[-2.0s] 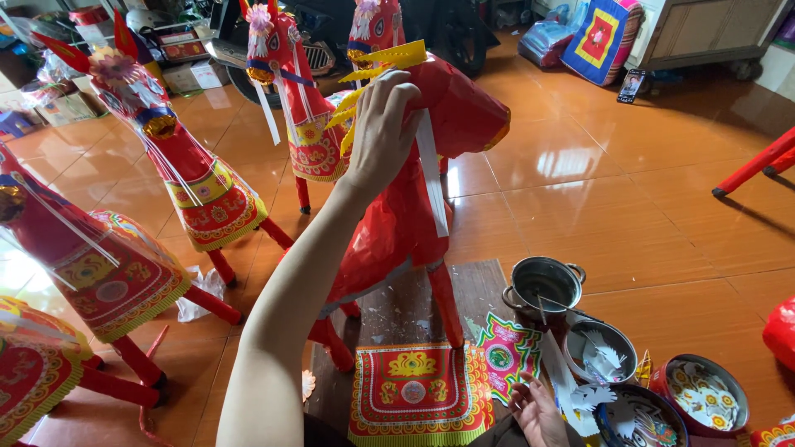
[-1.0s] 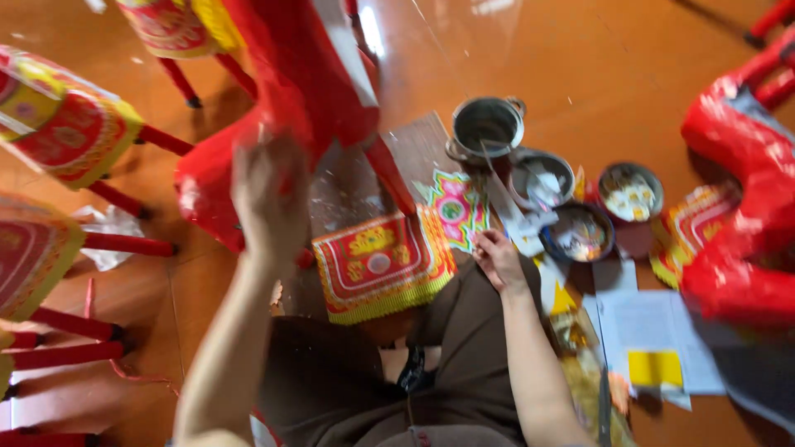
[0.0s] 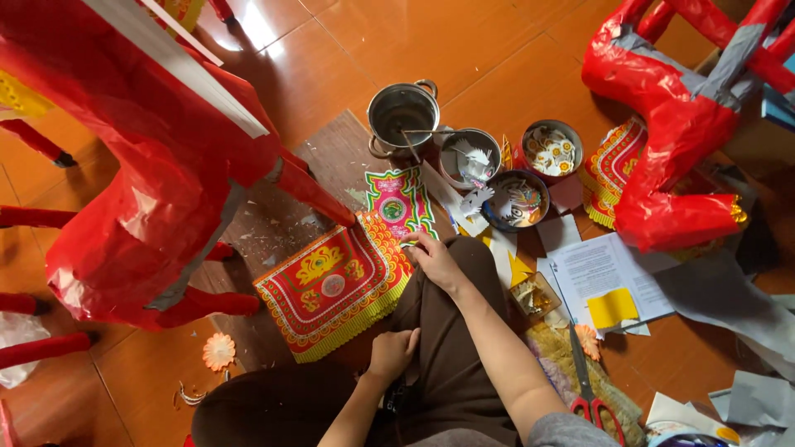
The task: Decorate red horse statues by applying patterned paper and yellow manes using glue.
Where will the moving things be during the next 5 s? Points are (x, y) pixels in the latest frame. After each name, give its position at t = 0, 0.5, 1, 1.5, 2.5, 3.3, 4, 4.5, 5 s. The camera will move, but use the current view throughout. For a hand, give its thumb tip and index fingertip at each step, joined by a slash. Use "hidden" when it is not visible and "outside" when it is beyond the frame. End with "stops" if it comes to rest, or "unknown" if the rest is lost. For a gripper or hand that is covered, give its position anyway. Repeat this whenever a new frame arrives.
small patterned paper cutout: hidden hidden (520, 194) (446, 264) (380, 355) (366, 314) hidden hidden (315, 262)
left hand: (419, 332)/(407, 347) (420, 328)/(405, 349) (423, 328)/(405, 345) (421, 329)/(418, 324) (365, 351)/(366, 351) (355, 306)/(355, 311) (352, 289)/(357, 288) (350, 286)/(356, 286) (331, 289)/(316, 270)
right hand: (410, 247)/(400, 244) (483, 205)/(481, 211) (508, 203)/(515, 203) (461, 270)/(461, 272) (386, 363)/(391, 360) (443, 223)/(444, 217) (396, 108)/(396, 111) (369, 135)/(372, 139) (321, 271)/(319, 269)

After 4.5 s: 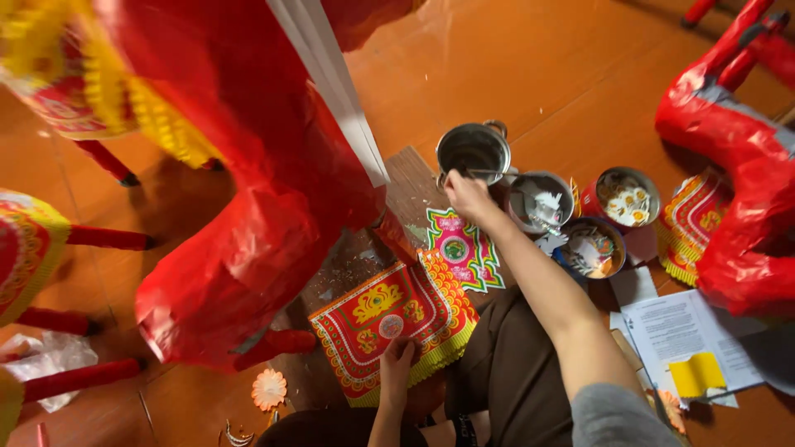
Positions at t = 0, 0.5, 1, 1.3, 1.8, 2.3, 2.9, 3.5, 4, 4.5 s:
small patterned paper cutout: hidden (410, 337) (365, 384) (353, 388) outside outside outside hidden hidden hidden
left hand: (411, 343)/(418, 344) (425, 367)/(409, 345) (357, 396)/(349, 403) (359, 411)/(328, 421) outside outside outside outside outside outside
right hand: (445, 187)/(448, 192) (416, 348)/(414, 345) (436, 424)/(428, 404) (378, 395)/(379, 361) outside outside outside (497, 331)/(482, 315) (474, 338)/(469, 325) (498, 284)/(493, 280)

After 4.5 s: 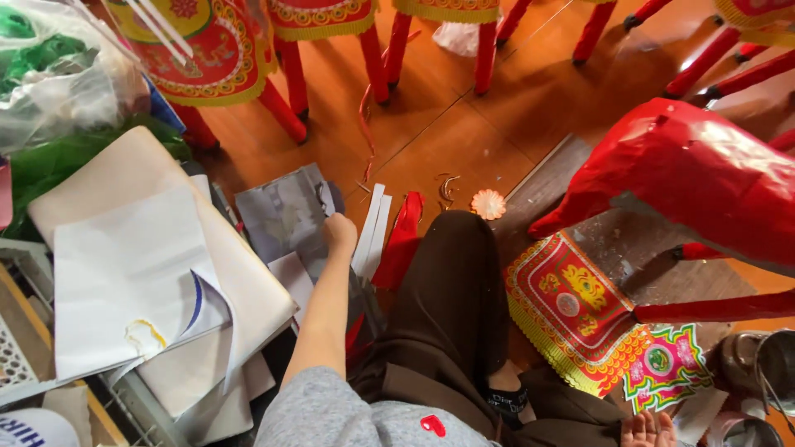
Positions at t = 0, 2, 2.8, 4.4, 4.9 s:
grey scalloped paper cutout: (327, 199) (325, 196) (547, 277) (586, 294) (585, 289)
left hand: (344, 222)/(342, 226) (330, 220)/(331, 205) (542, 277)/(541, 277) (563, 299)/(585, 286) (576, 274)/(575, 271)
right hand: (670, 419)/(665, 412) (667, 408)/(666, 400) (571, 331)/(570, 320) (546, 323)/(558, 311) (534, 322)/(551, 307)

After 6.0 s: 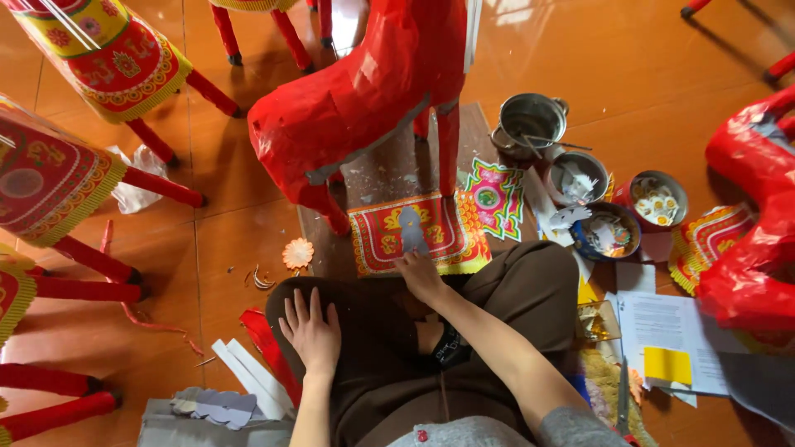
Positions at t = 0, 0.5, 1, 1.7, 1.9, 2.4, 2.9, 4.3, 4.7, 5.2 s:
grey scalloped paper cutout: (412, 231) (375, 155) stops
red and yellow patterned saddle paper: (414, 238) (416, 241) (419, 240) (399, 317) (390, 311) (388, 223) (390, 174) (379, 154) stops
left hand: (330, 306)/(312, 290) (328, 305)/(314, 289) (331, 304)/(318, 289) (340, 279)/(325, 254) (343, 270)/(329, 241) (274, 187)/(282, 185) (287, 168)/(277, 169) (277, 141)/(254, 127) (280, 133)/(248, 109) (374, 70)/(343, 52)
right hand: (404, 270)/(398, 267) (379, 280)/(370, 275) (380, 266)/(392, 275) (371, 377)/(341, 360) (369, 303)/(351, 276) (449, 161)/(446, 150) (437, 115)/(434, 113) (445, 80)/(459, 82) (447, 86)/(462, 86) (437, 82)/(458, 79)

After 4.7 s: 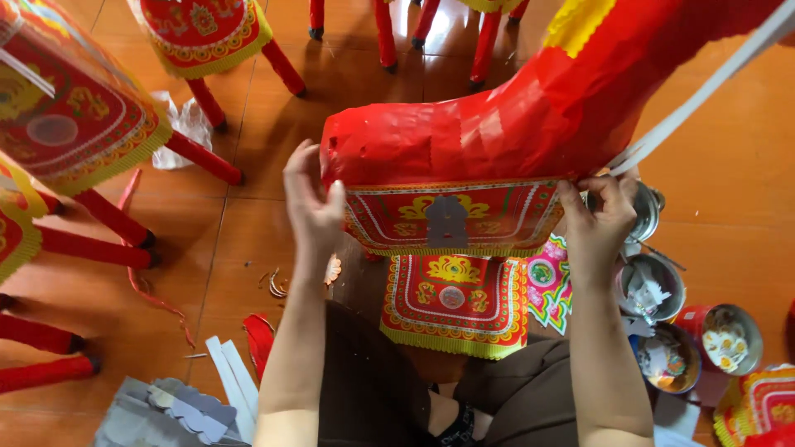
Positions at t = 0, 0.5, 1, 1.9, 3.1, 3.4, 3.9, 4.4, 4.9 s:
wide red paper piece: hidden hidden hidden hidden (279, 394) (279, 394) (277, 386) (260, 383) (171, 347)
left hand: (349, 179)/(322, 145) (485, 146)/(453, 109) (484, 151)/(456, 113) (342, 193)/(306, 141) (229, 366)/(232, 361) (255, 341)/(253, 346) (249, 362)/(256, 352) (236, 371)/(233, 362) (139, 378)/(152, 380)
right hand: (562, 184)/(579, 190) (556, 182)/(581, 186) (545, 173)/(657, 112) (428, 221)/(416, 187) (534, 353)/(529, 331) (534, 339)/(529, 322) stops

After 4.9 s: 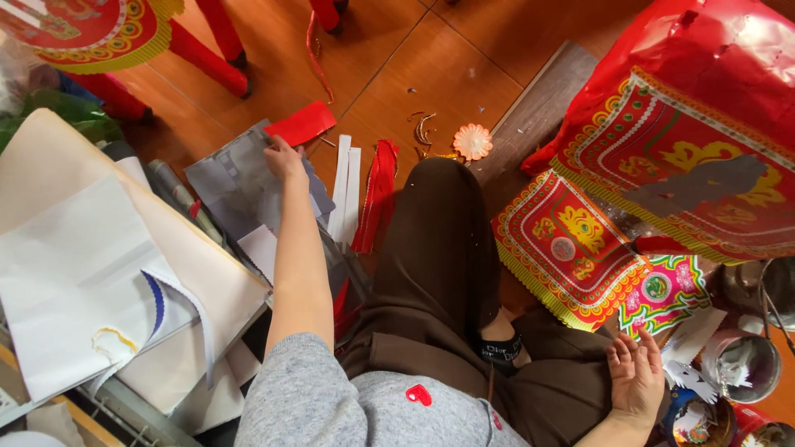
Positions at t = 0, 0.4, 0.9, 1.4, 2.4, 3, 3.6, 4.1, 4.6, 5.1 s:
narrow red paper strip with white back: (376, 192) (376, 192) (404, 152) (624, 250) hidden outside hidden hidden outside outside
wooden glue stick: hidden hidden hidden (767, 314) (767, 314) outside (731, 292) (691, 340) (609, 333) (617, 329)
left hand: (273, 133)/(278, 142) (369, 146)/(363, 139) (389, 137)/(393, 141) (418, 50)/(419, 50) (608, 346)/(616, 343) (566, 277)/(573, 273) (624, 293)/(630, 296) (629, 282)/(661, 270) (625, 305)/(646, 285) (611, 292)/(643, 273)
right hand: (642, 345)/(642, 330) (639, 342)/(638, 327) (639, 337)/(639, 322) (643, 346)/(644, 329) (625, 348)/(634, 355) (779, 320)/(786, 309) (730, 298)/(727, 286) (673, 389)/(669, 370) (616, 400)/(620, 369) (626, 391)/(627, 359)

